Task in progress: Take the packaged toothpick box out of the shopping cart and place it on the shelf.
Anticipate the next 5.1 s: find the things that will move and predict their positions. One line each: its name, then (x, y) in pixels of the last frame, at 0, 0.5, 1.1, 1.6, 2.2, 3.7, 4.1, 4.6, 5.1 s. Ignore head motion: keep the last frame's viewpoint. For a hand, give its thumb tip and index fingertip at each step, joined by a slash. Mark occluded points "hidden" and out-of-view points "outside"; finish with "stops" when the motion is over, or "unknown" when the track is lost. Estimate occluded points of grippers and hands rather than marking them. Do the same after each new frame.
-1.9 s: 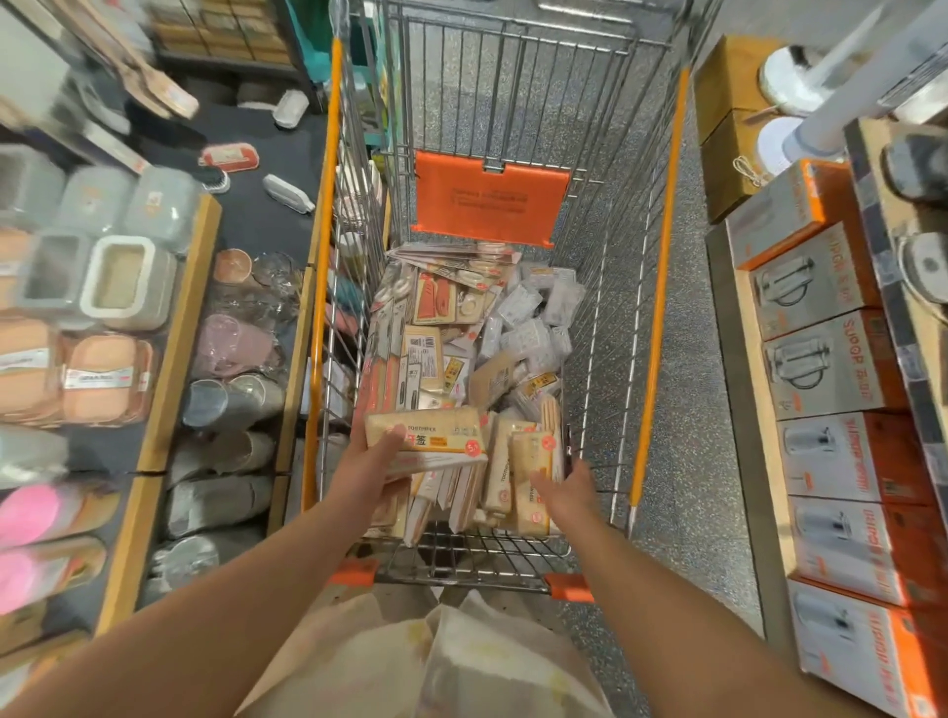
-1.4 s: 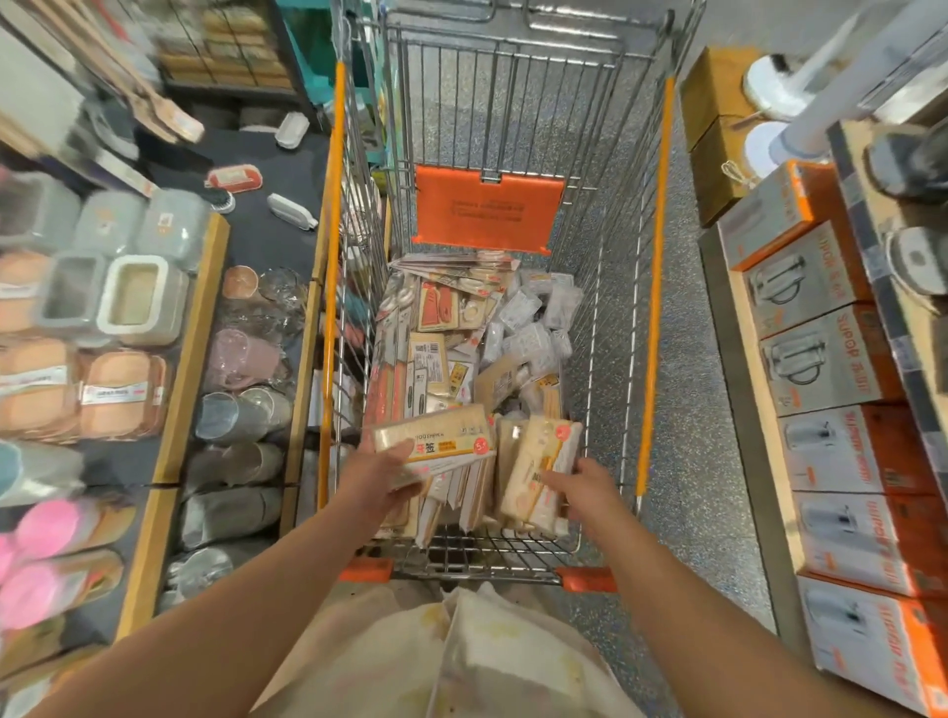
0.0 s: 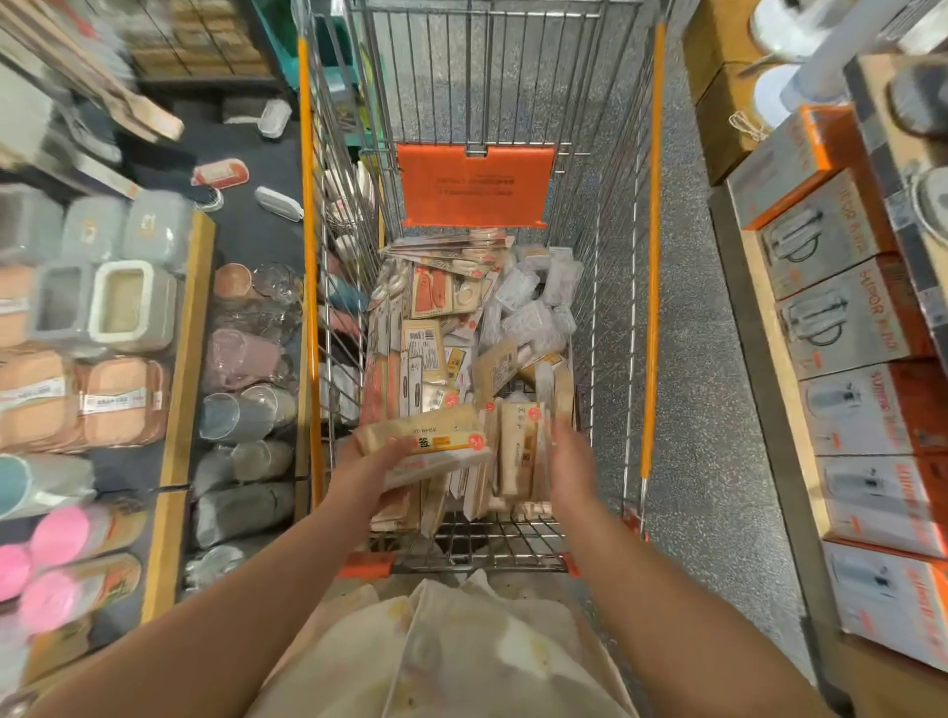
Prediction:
toothpick box with yellow and white label: (424, 441) (416, 452) (420, 448) outside hidden hidden hidden hidden hidden
toothpick box with yellow and white label: (432, 468) (427, 478) (437, 471) (285, 704) outside hidden hidden hidden hidden
toothpick box with yellow and white label: (530, 449) (522, 445) (531, 415) (379, 620) hidden hidden hidden hidden hidden
left hand: (413, 441)/(390, 432) (405, 456)/(383, 451) (409, 454)/(380, 449) outside unknown
right hand: (552, 414)/(527, 432) (519, 433)/(525, 448) (525, 420)/(530, 411) (397, 502)/(406, 368) outside unknown

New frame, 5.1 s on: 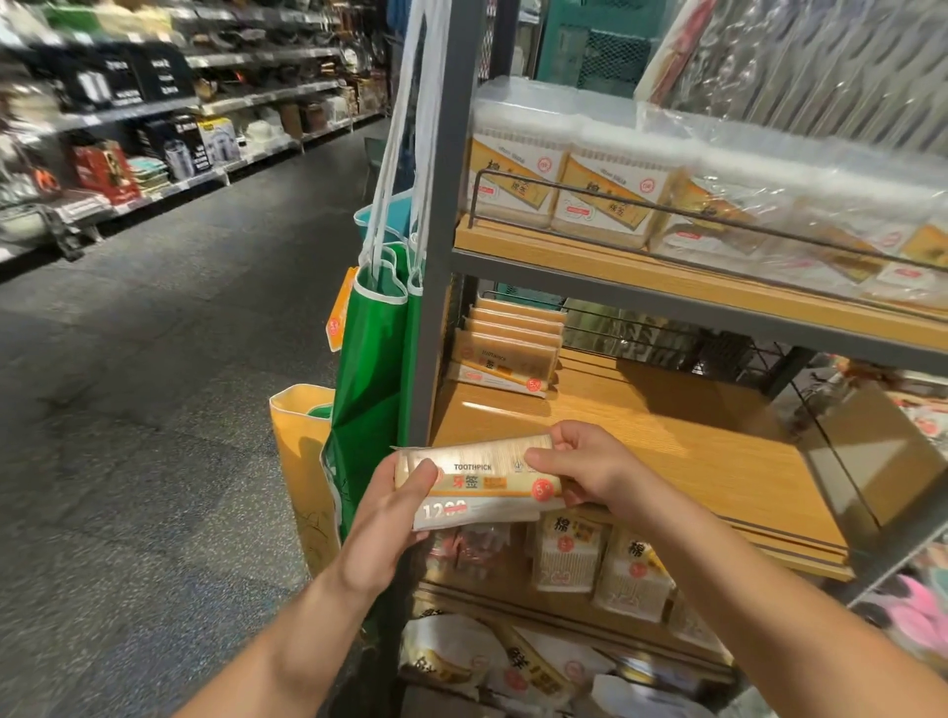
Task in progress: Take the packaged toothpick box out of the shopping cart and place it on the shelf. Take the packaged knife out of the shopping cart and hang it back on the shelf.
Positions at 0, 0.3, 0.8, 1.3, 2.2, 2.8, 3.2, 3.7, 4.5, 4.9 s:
toothpick box with yellow and white label: (480, 481) (537, 394) (497, 387) (497, 382) (500, 364) (500, 364) (500, 364) (500, 364) (500, 364) hidden
toothpick box with yellow and white label: hidden (443, 484) (412, 487) (443, 498) (522, 415) (494, 396) (497, 397) (501, 389) (557, 439) hidden
left hand: (435, 469)/(446, 458) (401, 449)/(416, 460) (368, 462)/(391, 473) (399, 467)/(419, 481) (437, 443)/(450, 438) (418, 453)/(431, 452) (440, 473)/(447, 466) (438, 478)/(452, 472) (813, 661)/(828, 676) unknown
right hand: (520, 457)/(537, 453) (577, 382)/(579, 388) (527, 384)/(538, 392) (536, 371)/(544, 390) (553, 415)/(550, 403) (514, 400)/(538, 382) (509, 404)/(536, 380) (507, 398)/(536, 382) (920, 680)/(911, 657) unknown

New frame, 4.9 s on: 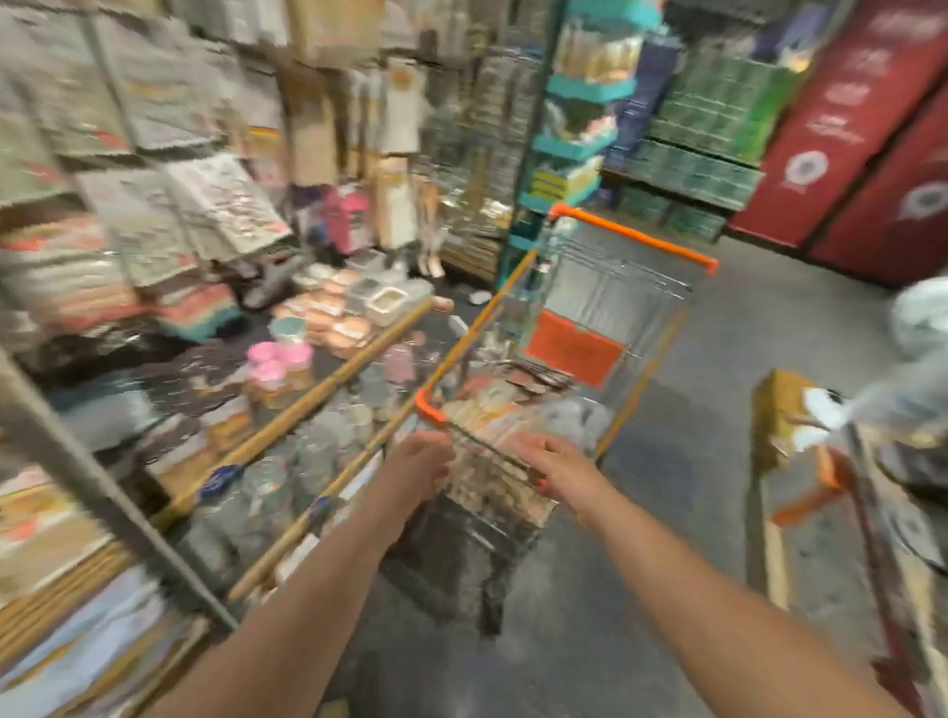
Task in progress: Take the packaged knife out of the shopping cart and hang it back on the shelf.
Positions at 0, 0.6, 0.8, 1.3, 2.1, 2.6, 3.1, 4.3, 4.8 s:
packaged pink knife: hidden (476, 391) (476, 391) (471, 394) (511, 379) (428, 353) (414, 363) (426, 340) hidden
packaged pink knife: hidden hidden hidden hidden hidden (486, 362) (476, 363) (418, 320) (423, 335)
packaged white knife: hidden hidden hidden hidden hidden hidden hidden (485, 382) (471, 397)
left hand: (468, 443)/(455, 449) (514, 381)/(506, 389) (506, 368)/(503, 377) (472, 387)/(472, 390) (499, 369)/(498, 374) (438, 338)/(435, 346) (416, 352)/(415, 347) (423, 346)/(423, 340) (421, 364)/(421, 346)
right hand: (508, 446)/(518, 465) (558, 402)/(563, 405) (543, 391)/(543, 398) (480, 378)/(481, 387) (526, 385)/(529, 387) (513, 384)/(509, 393) (473, 386)/(478, 393) (482, 388)/(479, 397) (459, 406)/(468, 414)

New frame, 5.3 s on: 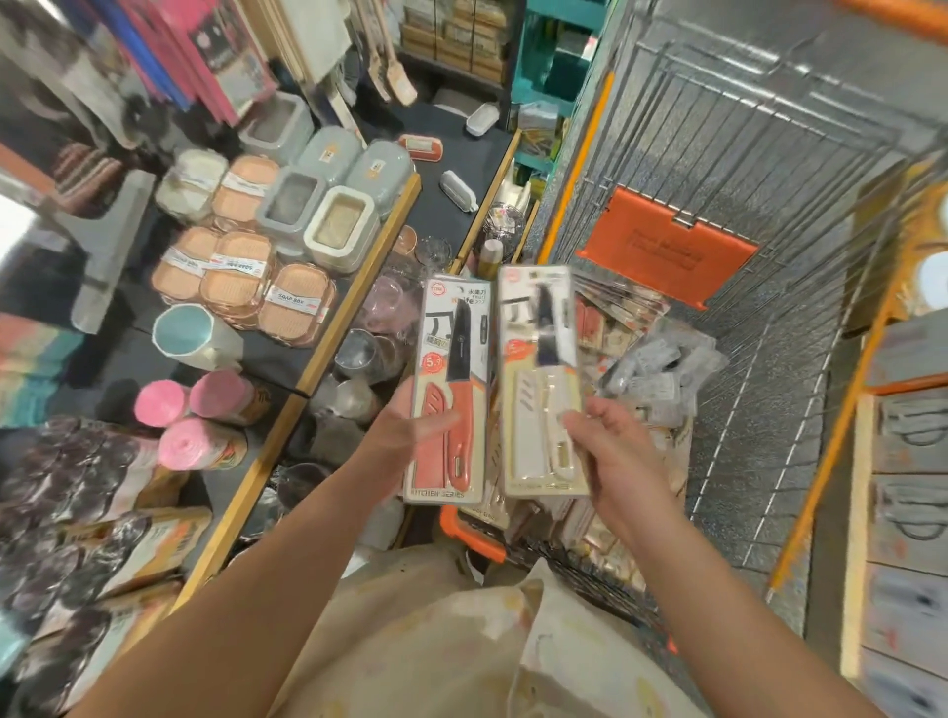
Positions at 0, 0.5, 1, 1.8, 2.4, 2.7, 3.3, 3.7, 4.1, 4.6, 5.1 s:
packaged white knife: (541, 380) (438, 390) (422, 401) (411, 553) hidden hidden hidden hidden hidden hidden hidden
packaged white knife: hidden (523, 430) (526, 437) (533, 407) outside hidden hidden hidden hidden hidden hidden
left hand: (464, 412)/(462, 389) (452, 420)/(443, 393) (428, 422)/(412, 396) (423, 495)/(383, 447) unknown
right hand: (559, 420)/(559, 411) (538, 417)/(530, 432) (491, 453)/(506, 469) (529, 444)/(539, 457) outside unknown

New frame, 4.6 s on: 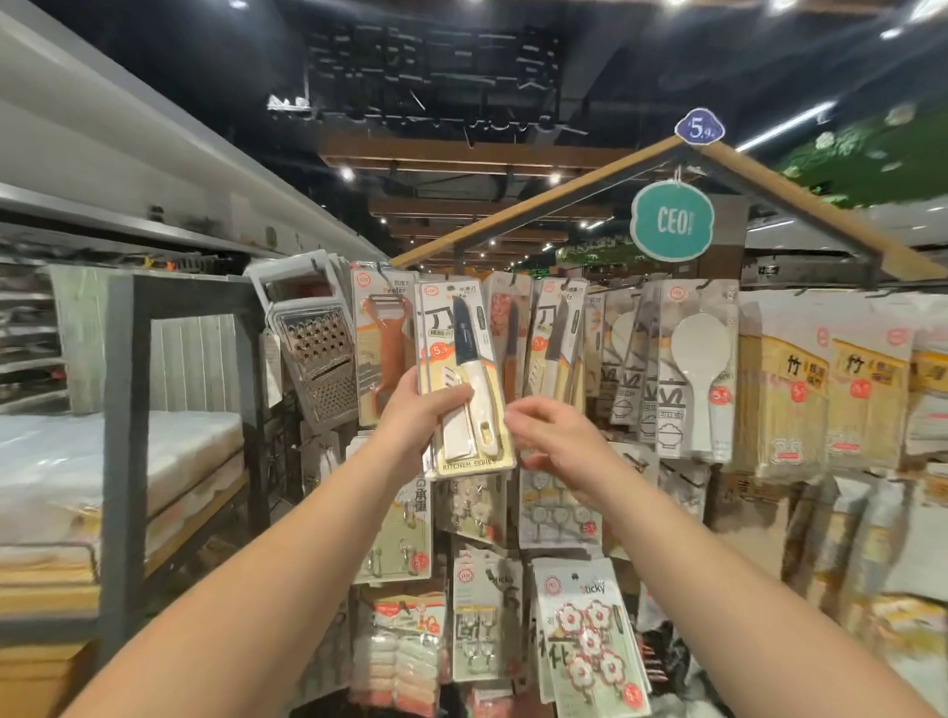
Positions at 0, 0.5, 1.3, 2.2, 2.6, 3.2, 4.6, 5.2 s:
packaged pink knife: hidden hidden (439, 352) (448, 353) (457, 373) (455, 367) (483, 372) (581, 351)
packaged pink knife: hidden (468, 375) (472, 364) (489, 381) (554, 370) (589, 355) (528, 357) (528, 357)
packaged white knife: (464, 378) (536, 349) (584, 351) (552, 354) (552, 354) (552, 354) hidden hidden
left hand: (470, 395)/(459, 372) (463, 369)/(470, 368) (468, 360)/(471, 357) (485, 382)/(481, 374) (460, 374)/(465, 373) (463, 363)/(459, 368) (480, 374)/(492, 374) (489, 382)/(484, 379)
right hand: (499, 415)/(497, 416) (540, 403)/(543, 402) (609, 379)/(618, 369) (487, 420)/(498, 418) (564, 400)/(566, 398) (598, 382)/(601, 379) (489, 428)/(487, 428) (588, 391)/(586, 392)

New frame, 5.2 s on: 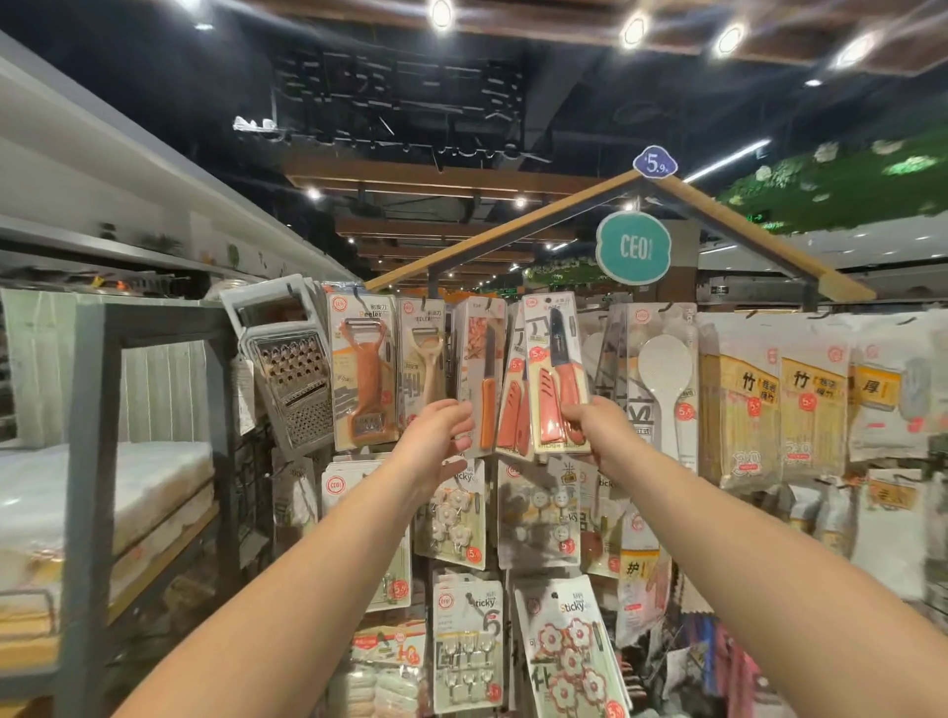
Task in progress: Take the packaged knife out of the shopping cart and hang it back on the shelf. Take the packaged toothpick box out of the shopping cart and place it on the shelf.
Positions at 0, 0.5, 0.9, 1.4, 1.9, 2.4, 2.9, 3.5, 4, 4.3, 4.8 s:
packaged pink knife: (557, 373) (547, 377) (531, 378) (522, 385) hidden hidden hidden hidden hidden hidden hidden
left hand: (468, 405)/(463, 401) (464, 407)/(469, 404) (459, 426)/(463, 422) (717, 549)/(723, 558) unknown
right hand: (563, 411)/(560, 412) (555, 404)/(556, 423) (538, 410)/(541, 439) (816, 585)/(807, 626) unknown

